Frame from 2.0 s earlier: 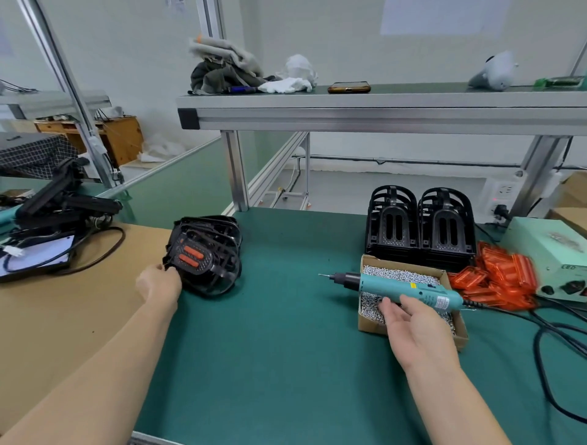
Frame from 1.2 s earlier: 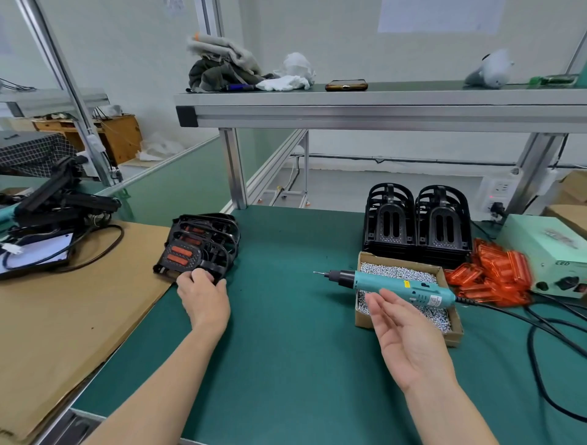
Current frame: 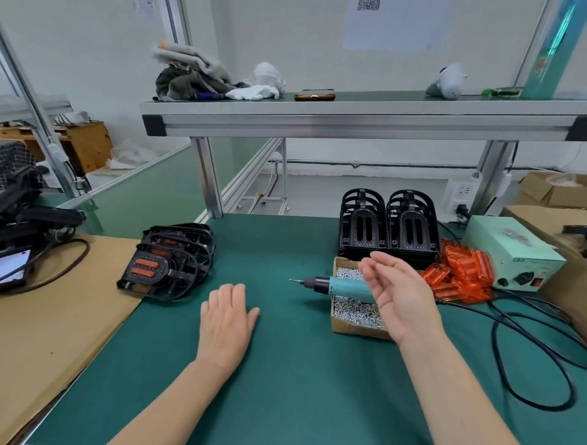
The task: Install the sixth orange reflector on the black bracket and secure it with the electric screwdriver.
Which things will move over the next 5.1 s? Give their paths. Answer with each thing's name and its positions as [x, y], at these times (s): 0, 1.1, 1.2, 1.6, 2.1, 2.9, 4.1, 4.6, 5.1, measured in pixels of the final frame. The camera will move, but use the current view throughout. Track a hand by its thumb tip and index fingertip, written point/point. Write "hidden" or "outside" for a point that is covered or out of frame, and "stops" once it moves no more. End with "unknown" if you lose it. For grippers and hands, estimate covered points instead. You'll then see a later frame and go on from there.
black plastic bracket: [363, 222] [365, 218] [366, 217] [375, 210] [360, 268] [381, 316] [366, 377] stops
left hand: [252, 318]/[239, 300] [261, 313]/[250, 316] [261, 313]/[250, 316] [262, 314]/[253, 313] [268, 314]/[261, 313] [368, 370]/[330, 271] [343, 392]/[325, 317] [340, 386]/[324, 317] [341, 384]/[323, 317]
right hand: [374, 267]/[370, 256] [365, 234]/[368, 227] [371, 229]/[375, 222] [382, 235]/[382, 229] [357, 308]/[361, 302] [359, 349]/[367, 326] [393, 352]/[390, 326] [438, 262]/[443, 244] [437, 274]/[451, 257]

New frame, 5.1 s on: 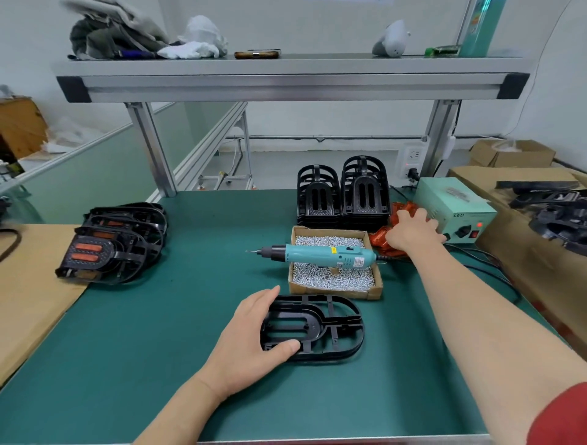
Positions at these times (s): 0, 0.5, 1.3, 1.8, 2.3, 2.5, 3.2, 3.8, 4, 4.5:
black plastic bracket: [312, 328] [312, 328] [316, 334] [311, 339] stops
orange reflector: hidden hidden [381, 220] [330, 250] [294, 295] [290, 301] [294, 311] [291, 306] [286, 308] [296, 308]
left hand: [296, 343]/[279, 283] [296, 342]/[280, 283] [296, 338]/[283, 288] [286, 326]/[273, 281] [281, 318]/[270, 279] [281, 318]/[272, 284] [276, 316]/[273, 284] [284, 325]/[274, 302] [275, 321]/[272, 300] [248, 312]/[260, 292]
right hand: [389, 235]/[401, 218] [397, 245]/[412, 230] [385, 216]/[381, 204] [327, 254]/[324, 241] [301, 298]/[285, 287] [298, 304]/[282, 293] [290, 299]/[281, 283] [300, 301]/[303, 288] [300, 300]/[296, 292] [311, 306]/[311, 310]

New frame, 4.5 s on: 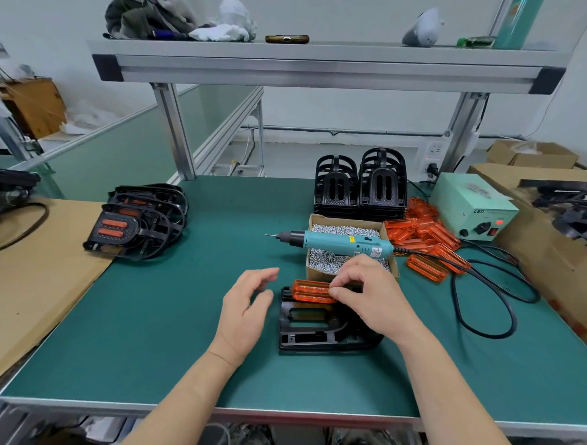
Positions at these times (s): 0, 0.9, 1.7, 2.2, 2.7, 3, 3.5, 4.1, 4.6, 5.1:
orange reflector: [314, 292] [310, 317] [316, 315] stops
teal electric screwdriver: [338, 243] [338, 243] [341, 240] [361, 228] [419, 235] [420, 239] [429, 244] [427, 245] [429, 239] [421, 245]
left hand: [268, 291]/[280, 273] [294, 313]/[295, 318] [298, 240]/[299, 228] [308, 249]/[308, 230] [324, 242]/[330, 241] [337, 265]/[338, 263] [325, 250]/[334, 252] [310, 279]/[312, 275] [311, 292]/[306, 283] [308, 294]/[301, 287]
right hand: [329, 290]/[329, 293] [316, 311]/[321, 313] [333, 246]/[335, 239] [346, 220]/[344, 226] [404, 218]/[404, 225] [408, 220]/[397, 230] [409, 225]/[401, 231] [403, 220]/[405, 226] [404, 212]/[408, 221] [399, 218]/[401, 225]

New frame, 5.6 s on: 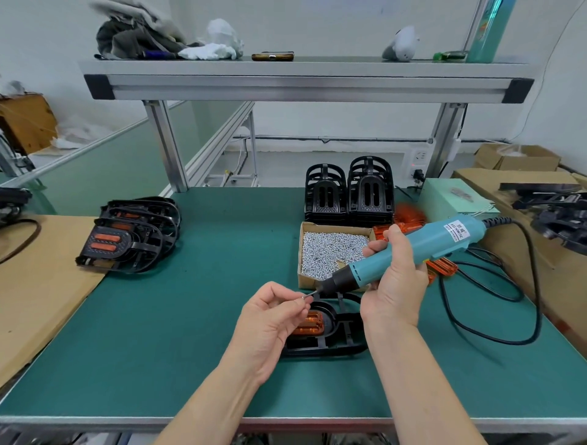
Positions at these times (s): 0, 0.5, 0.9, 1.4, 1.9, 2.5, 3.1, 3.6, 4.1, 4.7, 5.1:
teal electric screwdriver: [406, 251] [410, 253] [414, 243] [391, 244] [370, 233] [359, 233] [391, 245] [395, 250] [396, 250] [395, 252] [392, 245]
small silver screw: [306, 296] [316, 306] [325, 311] hidden hidden hidden hidden hidden hidden hidden hidden
small silver screw: hidden hidden hidden hidden hidden hidden hidden hidden hidden [314, 266] [282, 294]
left hand: [307, 304]/[297, 299] [311, 311]/[315, 301] [302, 320]/[306, 309] [304, 325]/[308, 330] [304, 325]/[306, 331] [303, 325]/[304, 331] [302, 325]/[305, 333] [307, 283]/[311, 282] [329, 265]/[329, 267] [311, 269]/[311, 267] [278, 298]/[283, 288]
right hand: [387, 226]/[389, 233] [388, 231]/[393, 240] [386, 228]/[390, 239] [363, 233]/[368, 241] [339, 231]/[344, 237] [328, 232]/[336, 241] [387, 219]/[375, 232] [402, 226]/[381, 237] [397, 226]/[381, 237] [396, 226]/[380, 237] [392, 217]/[374, 229]

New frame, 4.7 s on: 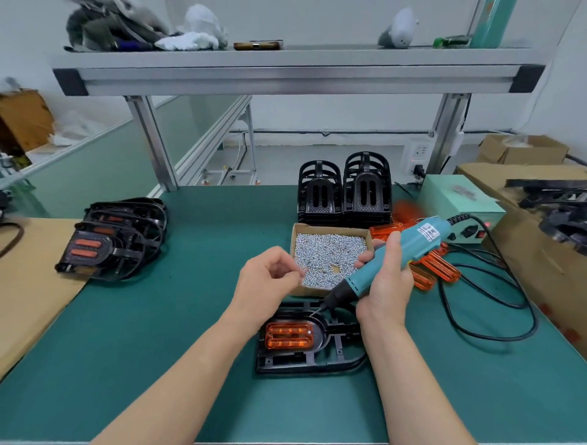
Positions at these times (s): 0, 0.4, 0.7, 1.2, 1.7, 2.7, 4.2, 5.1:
teal electric screwdriver: [390, 258] [386, 252] [381, 254] [378, 258] [376, 259] [371, 262] [354, 249] [313, 239]
small silver screw: [303, 273] [267, 305] [272, 312] [278, 319] [278, 313] [279, 314] [267, 326] hidden
left hand: [300, 277]/[299, 275] [264, 308]/[268, 299] [263, 311]/[269, 309] [276, 327]/[272, 320] [277, 321]/[271, 316] [281, 319]/[273, 316] [286, 346]/[262, 282] [292, 370]/[250, 275]
right hand: [391, 230]/[374, 242] [386, 222]/[367, 233] [379, 224]/[363, 237] [378, 226]/[361, 239] [376, 227]/[360, 240] [374, 229]/[356, 243] [344, 220]/[336, 236] [289, 225]/[294, 243]

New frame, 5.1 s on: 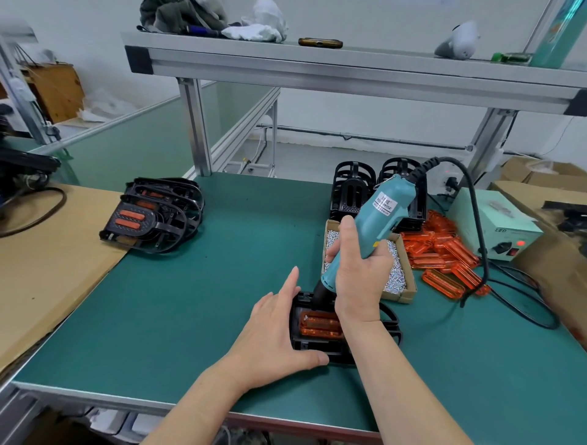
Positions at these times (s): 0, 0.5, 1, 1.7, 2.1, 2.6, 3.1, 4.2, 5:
black plastic bracket: [334, 329] [335, 330] [336, 331] [338, 328] [334, 326] [339, 326] [340, 326] [327, 316] [320, 305]
teal electric screwdriver: [365, 234] [329, 225] [325, 224] [329, 228] [366, 217] [387, 249] [375, 258] stops
left hand: [327, 357]/[292, 263] [328, 359]/[290, 262] [327, 358]/[292, 263] [328, 357]/[293, 262] [325, 360]/[289, 265] [326, 357]/[292, 267] [326, 358]/[294, 267] [317, 341]/[293, 281] [304, 331]/[282, 282]
right hand: [344, 218]/[343, 236] [305, 217]/[308, 233] [299, 217]/[307, 231] [304, 222]/[312, 241] [348, 196]/[343, 211] [387, 235]/[382, 238] [373, 247]/[375, 248] [365, 273]/[364, 271] [372, 263]/[368, 253]

